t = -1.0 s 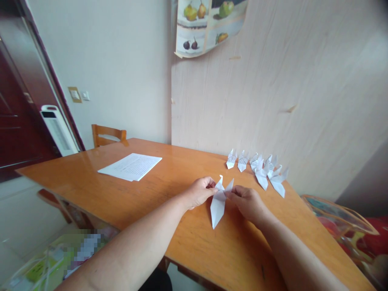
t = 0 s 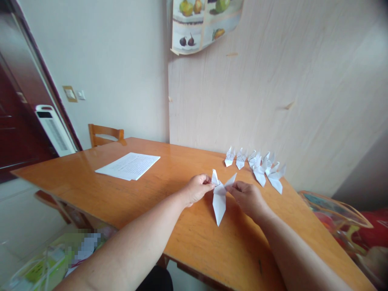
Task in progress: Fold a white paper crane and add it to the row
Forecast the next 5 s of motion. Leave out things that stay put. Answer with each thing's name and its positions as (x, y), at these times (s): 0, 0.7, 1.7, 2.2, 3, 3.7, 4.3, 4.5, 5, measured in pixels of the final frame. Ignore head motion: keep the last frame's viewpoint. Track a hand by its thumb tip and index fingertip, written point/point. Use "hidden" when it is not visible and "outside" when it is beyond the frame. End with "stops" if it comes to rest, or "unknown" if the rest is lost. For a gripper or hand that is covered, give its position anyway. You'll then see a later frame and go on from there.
right hand: (227, 187)/(230, 195) (225, 192)/(227, 197) (226, 192)/(226, 196) (227, 189)/(227, 189) (226, 189)/(230, 189) (225, 185)/(230, 191) (226, 185)/(231, 190) (226, 184)/(233, 190) (230, 183)/(229, 184)

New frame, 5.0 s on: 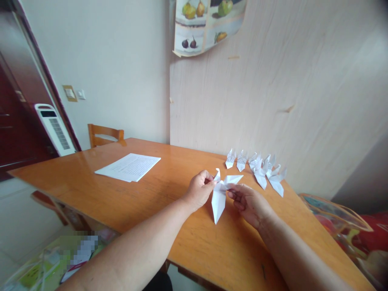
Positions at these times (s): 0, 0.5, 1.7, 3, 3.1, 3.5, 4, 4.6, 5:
white paper crane: (219, 193) (220, 197) (220, 197) (240, 173) (241, 170) (254, 160) (251, 164) (251, 166) (250, 167)
left hand: (217, 182)/(213, 184) (220, 187)/(216, 188) (218, 185)/(215, 186) (224, 170)/(222, 167) (227, 167)/(224, 164) (244, 156)/(239, 155) (244, 164)/(241, 162) (243, 168)/(241, 165) (243, 168)/(241, 166)
right hand: (232, 186)/(231, 186) (230, 184)/(230, 191) (236, 179)/(231, 188) (291, 183)/(287, 183) (291, 183)/(288, 184) (294, 177)/(290, 180) (291, 174)/(287, 178) stops

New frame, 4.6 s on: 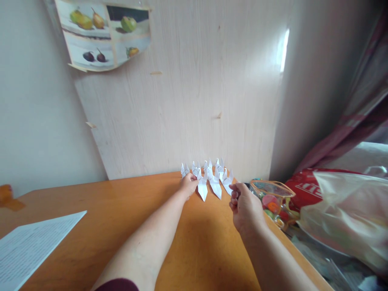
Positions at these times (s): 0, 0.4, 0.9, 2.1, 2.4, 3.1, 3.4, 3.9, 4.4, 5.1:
left hand: (200, 183)/(197, 180) (200, 183)/(197, 181) (199, 183)/(196, 179) (200, 184)/(199, 178) (199, 183)/(197, 175) (182, 175)/(181, 174) (186, 175)/(187, 173) (198, 172)/(201, 166) (199, 172)/(202, 169) (198, 171)/(200, 172)
right hand: (234, 184)/(233, 188) (233, 184)/(232, 189) (233, 184)/(231, 189) (227, 187)/(225, 193) (223, 189)/(222, 196) (199, 211)/(207, 223) stops

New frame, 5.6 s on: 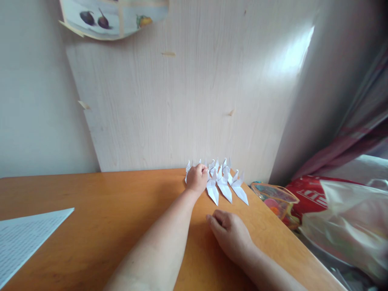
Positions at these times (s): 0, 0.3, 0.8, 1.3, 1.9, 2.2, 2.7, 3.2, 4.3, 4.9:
left hand: (205, 170)/(207, 171) (204, 171)/(208, 171) (204, 172)/(211, 167) (204, 173)/(210, 172) (205, 176)/(206, 174) (206, 179)/(207, 179) (205, 178)/(205, 177) (206, 175)/(209, 170) (206, 174)/(207, 172) (207, 174)/(206, 170)

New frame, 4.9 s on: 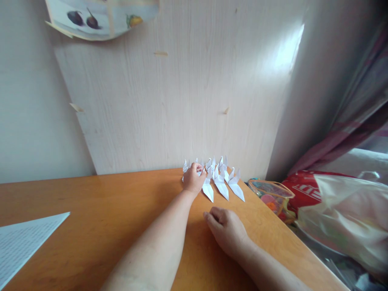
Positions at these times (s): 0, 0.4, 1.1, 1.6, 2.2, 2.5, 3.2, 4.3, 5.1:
white paper crane: (207, 184) (208, 187) (215, 190) (214, 189) (214, 189) (214, 189) (214, 188) (205, 184) (205, 184)
left hand: (203, 173)/(202, 169) (206, 175)/(205, 169) (216, 185)/(216, 176) (210, 183)/(217, 180) (210, 181)/(216, 180) (211, 180)/(216, 179) (213, 191)/(210, 183) (203, 183)/(203, 178) (198, 170)/(198, 171)
right hand: (207, 215)/(216, 227) (207, 212)/(216, 225) (217, 212)/(216, 203) (216, 213)/(215, 209) (217, 213)/(216, 211) (217, 213)/(216, 211) (216, 213)/(215, 210) (215, 212)/(214, 206) (211, 215)/(211, 204)

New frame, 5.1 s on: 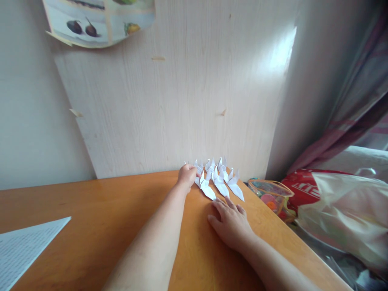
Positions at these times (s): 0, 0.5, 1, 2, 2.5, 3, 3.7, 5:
right hand: (211, 216)/(212, 205) (211, 216)/(212, 205) (212, 216)/(212, 200) (207, 191)/(204, 194) (206, 195)/(206, 197) stops

